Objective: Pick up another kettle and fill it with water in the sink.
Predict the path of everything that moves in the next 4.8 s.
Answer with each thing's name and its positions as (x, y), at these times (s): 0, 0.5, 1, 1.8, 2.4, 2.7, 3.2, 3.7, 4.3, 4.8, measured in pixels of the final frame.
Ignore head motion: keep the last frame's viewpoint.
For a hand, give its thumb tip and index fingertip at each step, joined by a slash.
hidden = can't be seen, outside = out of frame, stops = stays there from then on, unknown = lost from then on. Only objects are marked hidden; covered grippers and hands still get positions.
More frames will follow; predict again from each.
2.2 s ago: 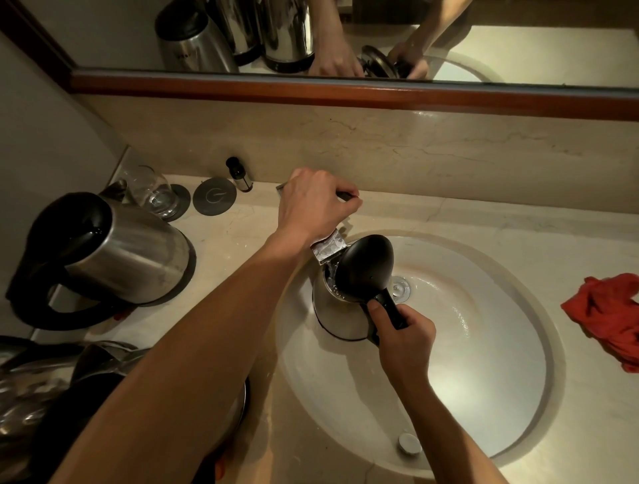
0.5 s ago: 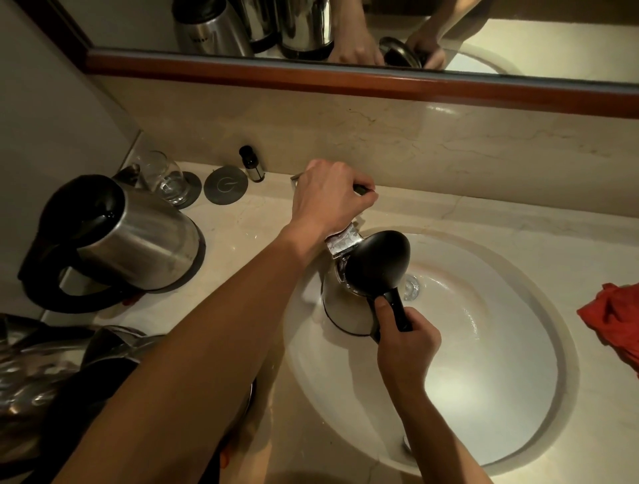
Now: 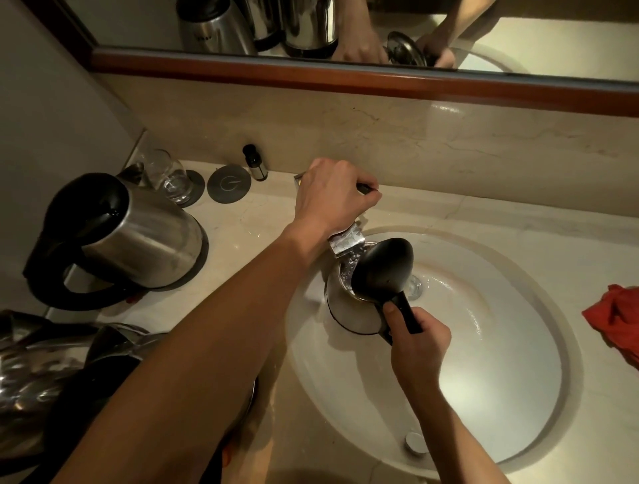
right hand: (382, 299)/(394, 330) (387, 309)/(399, 334) (388, 306)/(400, 333) (390, 304)/(399, 330) (390, 301)/(401, 330) (389, 300)/(402, 330) (388, 299)/(401, 328) (395, 294)/(398, 330) stops

